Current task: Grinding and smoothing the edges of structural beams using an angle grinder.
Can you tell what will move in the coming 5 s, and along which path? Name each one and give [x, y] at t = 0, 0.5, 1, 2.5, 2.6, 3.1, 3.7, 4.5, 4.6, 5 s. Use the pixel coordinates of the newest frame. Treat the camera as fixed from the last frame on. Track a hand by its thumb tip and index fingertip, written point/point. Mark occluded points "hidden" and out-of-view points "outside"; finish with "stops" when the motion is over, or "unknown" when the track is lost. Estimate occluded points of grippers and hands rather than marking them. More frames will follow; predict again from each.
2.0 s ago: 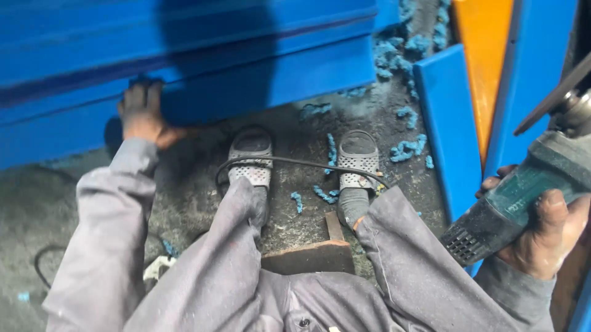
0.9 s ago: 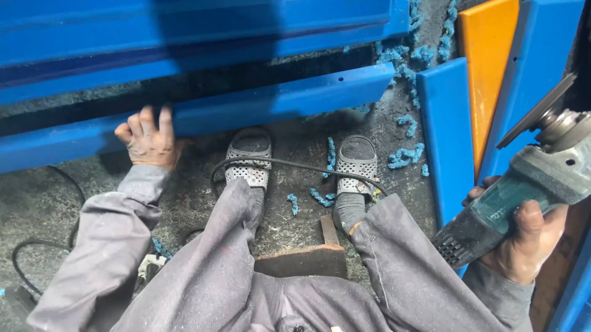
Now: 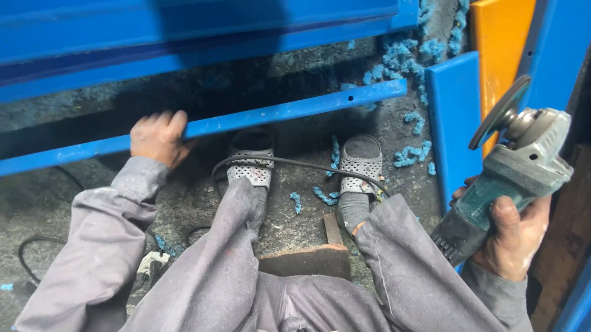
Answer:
angle grinder with green disc: [506, 175] [532, 189] [532, 192] [500, 184] [495, 184] [356, 131] [544, 105] [525, 92] [535, 94] [385, 130]
long blue beam with holes: [194, 129] [129, 54] [145, 113] [232, 115] [229, 125] [229, 117] [240, 122] [240, 120] [241, 122] [236, 127]
left hand: [193, 141]/[180, 125] [155, 107]/[129, 73] outside [219, 145]/[193, 97] [206, 137]/[195, 109] [201, 143]/[201, 115] [213, 145]/[207, 122] [215, 141]/[207, 126] [216, 141]/[208, 124] [222, 144]/[215, 127]
right hand: [499, 204]/[512, 174] [534, 207]/[546, 183] [537, 204]/[548, 182] [491, 198]/[514, 173] [482, 196]/[512, 174] [359, 171]/[391, 125] [509, 117]/[569, 108] [495, 109]/[554, 91] [500, 111]/[560, 94] [377, 162]/[415, 126]

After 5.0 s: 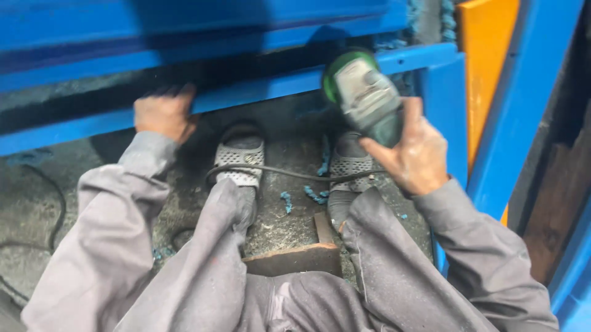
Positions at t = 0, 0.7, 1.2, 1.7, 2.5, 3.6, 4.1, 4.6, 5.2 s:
angle grinder with green disc: [371, 106] [426, 105] [498, 154] [469, 97] [247, 128] [219, 143] [347, 150] [253, 138] [152, 181]
long blue beam with holes: [212, 100] [202, 110] [250, 88] [293, 61] [308, 66] [273, 98] [282, 128] [259, 102] [255, 118]
left hand: [195, 118]/[188, 97] [192, 130]/[190, 103] [251, 102]/[247, 81] [168, 148]/[158, 132] [162, 151]/[157, 135] [165, 153]/[159, 146] [160, 190]/[153, 177] [159, 163]/[147, 158] [183, 160]/[165, 148]
right hand: [361, 138]/[401, 103] [404, 128]/[452, 110] [471, 161]/[513, 153] [443, 121]/[494, 102] [267, 153]/[276, 105] [237, 175]/[236, 131] [344, 182]/[372, 137] [257, 170]/[272, 130] [171, 205]/[162, 171]

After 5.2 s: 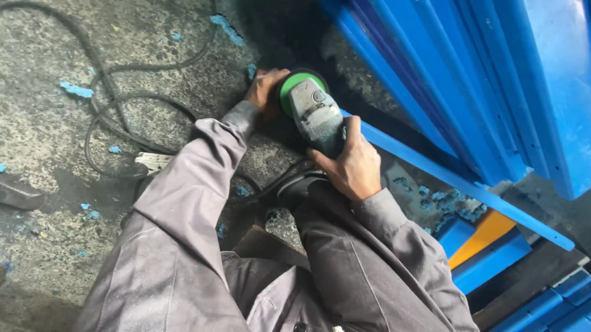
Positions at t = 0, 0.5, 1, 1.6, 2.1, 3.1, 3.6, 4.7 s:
angle grinder with green disc: [320, 120] [306, 111] [314, 111] [395, 159] [408, 175] [471, 222] outside outside
long blue beam with holes: [411, 155] [405, 154] [413, 158] [423, 153] [424, 157] [425, 157] [453, 157] [475, 218]
left hand: [287, 100]/[293, 77] [291, 100]/[289, 77] [292, 100]/[292, 78] [285, 91]/[284, 77] [282, 93]/[283, 78] [274, 90]/[276, 70] [402, 151]/[411, 122] [450, 254]/[482, 255]
right hand: [314, 154]/[348, 127] [304, 147]/[337, 118] [307, 145]/[343, 120] [375, 180]/[413, 167] [387, 194]/[422, 185] [457, 223]/[485, 229] outside outside

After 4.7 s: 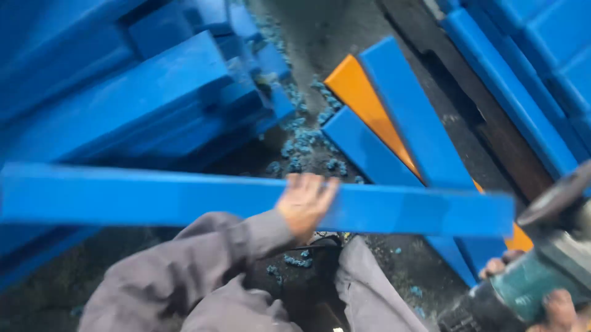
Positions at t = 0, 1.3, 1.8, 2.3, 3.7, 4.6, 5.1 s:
angle grinder with green disc: [531, 272] [405, 181] [364, 186] [378, 188] [367, 186] [357, 98] [325, 102]
long blue beam with holes: [263, 201] [344, 152] stops
long blue beam with holes: [111, 115] [105, 144] [117, 142] outside [121, 109] [145, 132] [186, 169]
left hand: [315, 224]/[334, 180] [55, 194]/[16, 157] [78, 189]/[25, 137] [202, 259]/[188, 245] [95, 152]/[63, 88] [135, 152]/[116, 135] [192, 170]/[185, 159]
right hand: [557, 289]/[535, 251] [411, 185]/[406, 178] [362, 199]/[377, 174] [382, 195]/[388, 176] [364, 192]/[377, 170] [344, 123]/[376, 78] [309, 128]/[348, 81]

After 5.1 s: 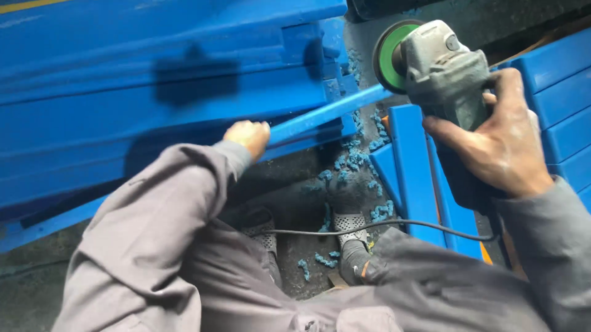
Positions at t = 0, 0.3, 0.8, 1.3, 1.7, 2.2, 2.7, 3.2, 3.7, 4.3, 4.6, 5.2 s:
angle grinder with green disc: [452, 101] [498, 100] [423, 151] [340, 158] [476, 140] [374, 149] [470, 140] [484, 148] [501, 160] [484, 153] [466, 133] [419, 138]
long blue beam with holes: [240, 148] [220, 171] [241, 165] [241, 163] [248, 166] [251, 159] [247, 158] [245, 156] [213, 167] [200, 95] [208, 104] [256, 142]
left hand: [260, 147]/[257, 135] [259, 157]/[262, 149] [259, 173]/[254, 148] [261, 170]/[253, 150] [260, 172]/[254, 152] [262, 164]/[250, 152] [261, 163]/[249, 150] [258, 162]/[247, 145] [194, 184]/[189, 164] [172, 126]/[152, 110] [201, 122]/[181, 103] [242, 161]/[238, 146]
right hand: [429, 122]/[483, 86] [462, 136]/[526, 97] [406, 182]/[445, 160] [345, 188]/[367, 157] [452, 148]/[494, 142] [371, 177]/[397, 150] [449, 149]/[492, 138] [466, 157]/[508, 151] [491, 177]/[505, 170] [473, 162]/[502, 143] [451, 149]/[490, 133] [399, 165]/[439, 142]

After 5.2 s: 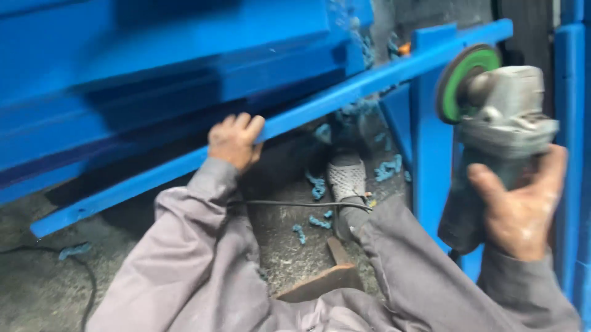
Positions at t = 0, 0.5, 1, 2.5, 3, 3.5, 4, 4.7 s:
angle grinder with green disc: [494, 148] [449, 128] [266, 160] [360, 128] [300, 143] [387, 106] [192, 199] [217, 205]
long blue beam with holes: [277, 124] [286, 115] [288, 117] [250, 148] [265, 139] [258, 137] [240, 157] [204, 186]
left hand: [258, 145]/[256, 128] [183, 159]/[164, 148] [191, 166]/[175, 159] [129, 233]/[116, 225] [141, 219]/[125, 218] [140, 223]/[122, 220] [127, 226]/[115, 214] [149, 218]/[121, 210]
right hand: [469, 173]/[513, 153] [425, 146]/[468, 129] [284, 184]/[295, 142] [340, 145]/[375, 119] [298, 174]/[321, 138] [369, 126]/[409, 98] [206, 223]/[205, 187] [225, 231]/[229, 200]

